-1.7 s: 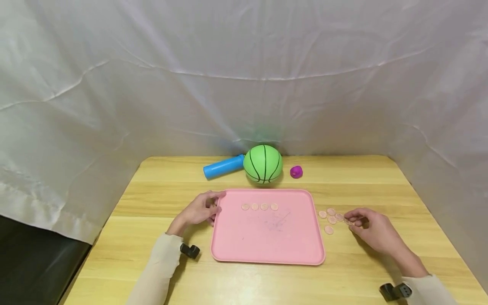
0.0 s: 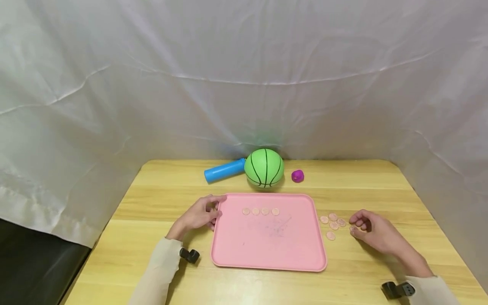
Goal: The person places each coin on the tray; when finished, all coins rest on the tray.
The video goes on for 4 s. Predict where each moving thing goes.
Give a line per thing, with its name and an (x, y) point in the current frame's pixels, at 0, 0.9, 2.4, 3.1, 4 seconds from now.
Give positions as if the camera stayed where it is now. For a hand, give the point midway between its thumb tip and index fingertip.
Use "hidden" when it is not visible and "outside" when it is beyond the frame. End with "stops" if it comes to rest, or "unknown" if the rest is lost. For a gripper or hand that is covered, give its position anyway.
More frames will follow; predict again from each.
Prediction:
pale copper coin: (352, 228) (342, 223) (289, 210) (285, 212) (285, 212)
right hand: (351, 228) (344, 228) (291, 210) (287, 210) (304, 200)

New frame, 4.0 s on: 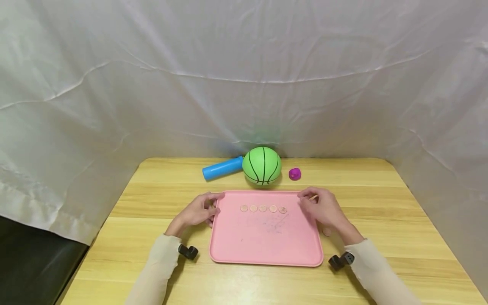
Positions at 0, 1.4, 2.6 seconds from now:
pale copper coin: hidden (322, 216) (292, 212)
right hand: (301, 198) (319, 216) (293, 210)

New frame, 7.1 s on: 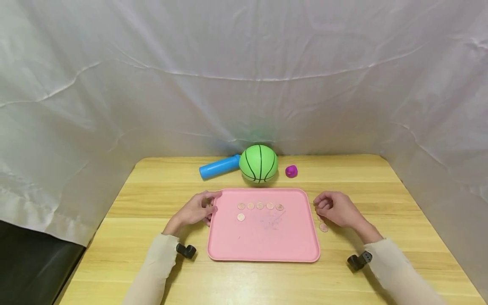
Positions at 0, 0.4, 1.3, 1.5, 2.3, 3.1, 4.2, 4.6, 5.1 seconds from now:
pale copper coin: (317, 208) (310, 204) (272, 214) (264, 216) (251, 215) stops
right hand: (317, 207) (310, 202) (275, 211) (267, 213) (251, 213) (285, 209) (330, 215) stops

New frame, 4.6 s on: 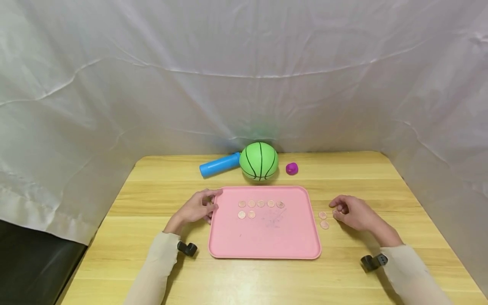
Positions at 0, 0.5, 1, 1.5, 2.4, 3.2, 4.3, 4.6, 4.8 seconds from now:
pale copper coin: (335, 211) (334, 210) (316, 209) (300, 209) (273, 213) (262, 213) stops
right hand: (333, 212) (334, 212) (316, 209) (299, 210) (276, 211) (264, 211) (282, 204) (294, 200) (302, 199)

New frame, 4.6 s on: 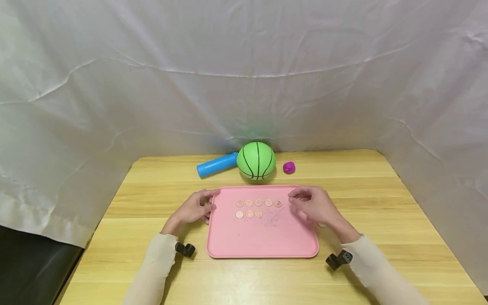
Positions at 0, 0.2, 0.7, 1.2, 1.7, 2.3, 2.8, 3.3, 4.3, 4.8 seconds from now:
pale copper coin: (320, 213) (320, 213) (320, 213) (320, 213) (319, 213) (319, 213) (319, 211) (318, 209) (296, 205) (279, 208)
right hand: (291, 199) (299, 198) (315, 208) (318, 210) (318, 209) (316, 209) (318, 208) (318, 208) (299, 203) (281, 207)

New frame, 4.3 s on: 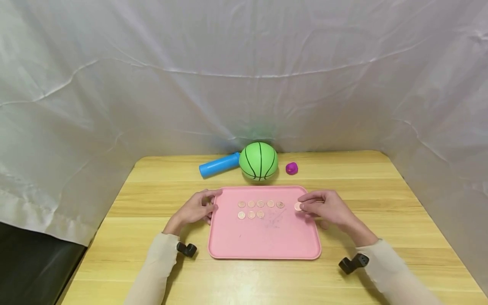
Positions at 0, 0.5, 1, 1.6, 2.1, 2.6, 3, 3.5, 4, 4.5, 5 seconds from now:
pale copper coin: (298, 206) (281, 209) (272, 213) stops
pale copper coin: (324, 225) (324, 225) (324, 225) (324, 225) (324, 225) (324, 225) (324, 225) (324, 225) (324, 225) (324, 224) (318, 217)
right hand: (301, 204) (283, 208) (273, 209) (273, 207) (282, 206) (300, 205) (313, 205) (321, 216) (322, 221) (323, 225) (318, 216)

